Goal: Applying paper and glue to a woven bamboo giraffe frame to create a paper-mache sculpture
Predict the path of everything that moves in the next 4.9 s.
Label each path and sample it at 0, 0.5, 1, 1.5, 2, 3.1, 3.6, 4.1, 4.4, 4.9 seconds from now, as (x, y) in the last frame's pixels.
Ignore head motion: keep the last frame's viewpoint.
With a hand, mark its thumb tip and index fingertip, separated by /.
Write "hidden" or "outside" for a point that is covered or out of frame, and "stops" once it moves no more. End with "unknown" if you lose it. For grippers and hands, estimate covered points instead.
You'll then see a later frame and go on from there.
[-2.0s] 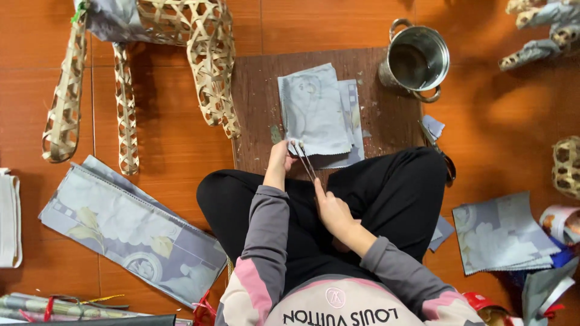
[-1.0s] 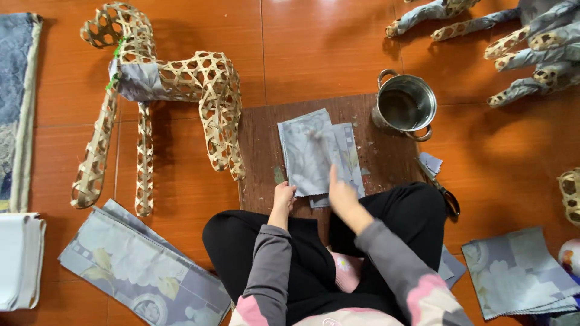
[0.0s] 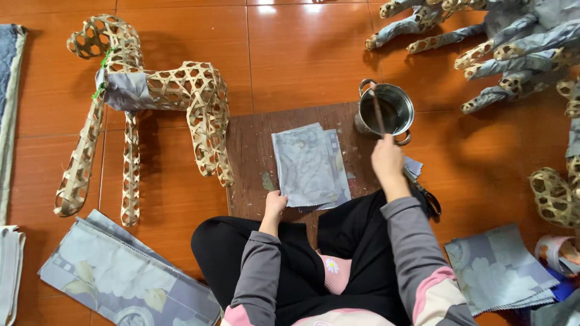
woven bamboo giraffe frame: (156, 90) (156, 90) (156, 90) (156, 90) (156, 90) (216, 114) (217, 116) (221, 118) (217, 116) (213, 118)
pair of glue applicator sticks: (378, 112) (396, 133) stops
grey-blue patterned paper sheet: (305, 167) (305, 162) (308, 160) (308, 158) (324, 133) (256, 181) (256, 155) (261, 149) (263, 140) (252, 145)
left hand: (289, 197)/(284, 193) (281, 188)/(275, 183) (292, 187)/(281, 185) (292, 182)/(290, 185) (280, 173)/(276, 173) (211, 147)/(230, 149) (237, 130)/(234, 131) (242, 128)/(242, 126) (241, 127)/(240, 124) (236, 130)/(231, 124)
right hand: (380, 142)/(383, 140) (341, 131)/(337, 125) (333, 113)/(331, 98) (304, 195)/(297, 181) (360, 142)/(351, 139) (250, 126)/(254, 126) (245, 96)/(256, 99) (249, 90)/(260, 95) (230, 123)/(236, 101) (231, 134)/(259, 100)

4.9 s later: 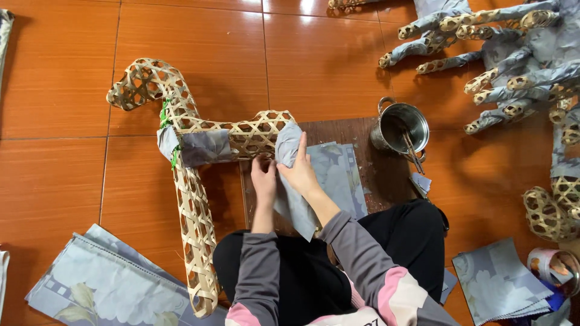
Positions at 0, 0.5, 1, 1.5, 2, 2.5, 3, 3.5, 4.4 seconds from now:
woven bamboo giraffe frame: (234, 141) (232, 141) (232, 140) (231, 141) (228, 140) (231, 142) (232, 141) (231, 139) (172, 124)
grey-blue patterned paper sheet: (294, 177) (296, 167) (297, 169) (298, 171) (295, 170) (297, 170) (296, 169) (296, 166) (232, 158)
grey-blue patterned paper sheet: (331, 179) (331, 179) (331, 179) (331, 179) (331, 179) (331, 179) (331, 179) (331, 179) (316, 178)
left hand: (272, 160)/(265, 153) (293, 168)/(279, 158) (308, 170)/(275, 153) (309, 173)/(279, 155) (310, 173)/(280, 156) (311, 168)/(287, 160) (284, 165)/(286, 165) (295, 164)/(282, 162) (311, 191)/(308, 187)
right hand: (276, 169)/(306, 133) (298, 152)/(310, 148) (314, 153)/(305, 160) (323, 139)/(319, 135) (304, 175)/(310, 173) (313, 172)/(313, 171) (302, 179)/(299, 174) (300, 173)/(299, 170) (317, 196)/(310, 183)

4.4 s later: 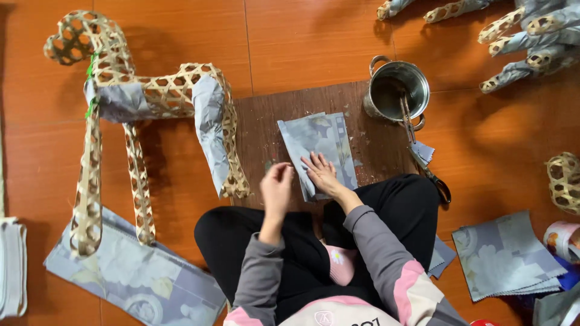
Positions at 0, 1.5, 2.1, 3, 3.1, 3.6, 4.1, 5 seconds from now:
pair of glue applicator sticks: (408, 120) (408, 120) (410, 115) (378, 125) (377, 118) (319, 156) (302, 190) (333, 144)
grey-blue patterned paper sheet: (306, 152) (282, 164) (324, 167) (328, 160) (320, 157) (283, 167) (300, 161) (304, 166)
left hand: (289, 167)/(285, 163) (303, 173)/(288, 166) (289, 170)/(281, 157) (290, 173)/(284, 156) (289, 172)/(281, 155) (289, 175)/(280, 158) (293, 170)/(294, 170) (294, 177)/(292, 175)
right hand: (307, 170)/(300, 158) (309, 175)/(316, 164) (413, 129)/(417, 123) (373, 155)/(369, 148) (372, 156)/(369, 149) (336, 189)/(333, 166) (322, 227)/(317, 204) (337, 179)/(339, 160)

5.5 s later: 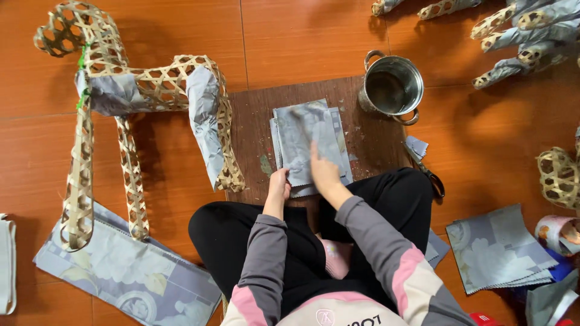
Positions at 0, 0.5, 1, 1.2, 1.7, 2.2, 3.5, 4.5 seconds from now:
woven bamboo giraffe frame: (145, 91) (145, 91) (145, 91) (145, 91) (145, 91) (145, 91) (251, 69) (265, 75)
pair of glue applicator sticks: (304, 132) (341, 190) (350, 185) (390, 120) (401, 116) stops
grey-blue patterned paper sheet: (205, 122) (205, 122) (205, 122) (205, 122) (205, 122) (205, 122) (325, 67) (324, 57)
grey-blue patterned paper sheet: (307, 142) (311, 137) (312, 138) (315, 140) (321, 139) (335, 123) (384, 237) (241, 139)
left hand: (292, 166)/(291, 166) (293, 163)/(293, 163) (296, 162)/(297, 161) (303, 165)/(301, 169) (315, 160)/(309, 163) (301, 160)/(293, 154) (321, 189)/(289, 160) (206, 124)/(191, 112)
right hand: (319, 165)/(316, 144) (342, 210)/(338, 205) (349, 200)/(344, 198) (384, 146)/(377, 145) (365, 151)/(361, 144) (384, 134)/(381, 131) (412, 211)/(408, 206) (201, 89)/(180, 72)

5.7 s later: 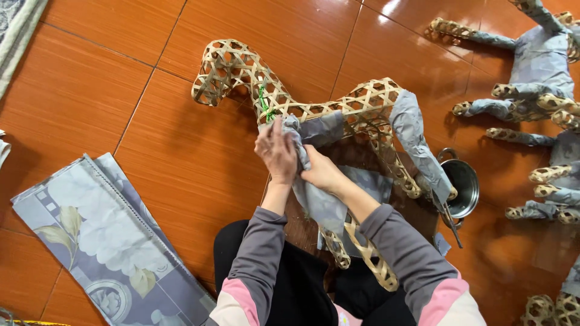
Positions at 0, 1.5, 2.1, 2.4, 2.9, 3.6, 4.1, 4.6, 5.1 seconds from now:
woven bamboo giraffe frame: (343, 120) (336, 120) (343, 120) (342, 118) (344, 121) (338, 124) (345, 126) (366, 115) (331, 23)
grey-blue patterned paper sheet: (418, 145) (412, 153) (418, 153) (419, 151) (418, 152) (408, 158) (413, 163) (422, 137) hidden
grey-blue patterned paper sheet: (315, 186) (307, 171) (309, 171) (310, 171) (289, 148) (297, 160) (304, 168) (320, 121) (369, 127)
left hand: (289, 134)/(281, 117) (300, 147)/(279, 132) (302, 146)/(280, 132) (301, 146)/(277, 139) (289, 194)/(297, 171) (319, 157)/(304, 154) (289, 137)/(304, 148) (325, 202)/(314, 189) (312, 216)/(316, 205)
right hand: (299, 175)/(297, 146) (352, 147)/(337, 132) (327, 156)/(317, 151) (332, 147)/(315, 144) (287, 183)/(292, 155) (314, 210)/(316, 187) (334, 223)/(328, 200) (377, 206)/(361, 179) (363, 234)/(370, 215)

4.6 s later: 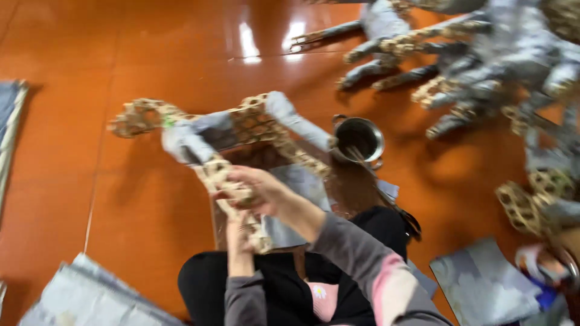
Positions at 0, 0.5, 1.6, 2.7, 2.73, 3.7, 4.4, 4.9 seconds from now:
woven bamboo giraffe frame: (234, 127) (144, 86) (135, 171) stops
pair of glue applicator sticks: (362, 163) (362, 163) (362, 163) (345, 173) (344, 173) (275, 191) (310, 242) (301, 215)
grey-blue patterned paper sheet: (295, 120) hidden (126, 240) stops
grey-blue patterned paper sheet: (192, 147) (213, 132) (201, 180) (201, 180) (201, 180) hidden hidden hidden
grey-blue patterned paper sheet: (295, 201) (295, 201) (287, 208) (284, 214) (284, 214) (279, 201) stops
left hand: (252, 206)/(244, 202) (206, 212)/(213, 205) (276, 222)/(265, 216) (265, 229)/(259, 231) (269, 233)/(259, 232) (266, 229)/(264, 230) (271, 227)/(270, 226) (270, 227)/(266, 228)
right hand: (230, 177)/(226, 168) (294, 214)/(298, 198) (290, 222)/(290, 215) (344, 194)/(340, 189) (343, 194)/(339, 189) (295, 215)/(286, 200) (324, 272)/(321, 251) (320, 247)/(312, 227)

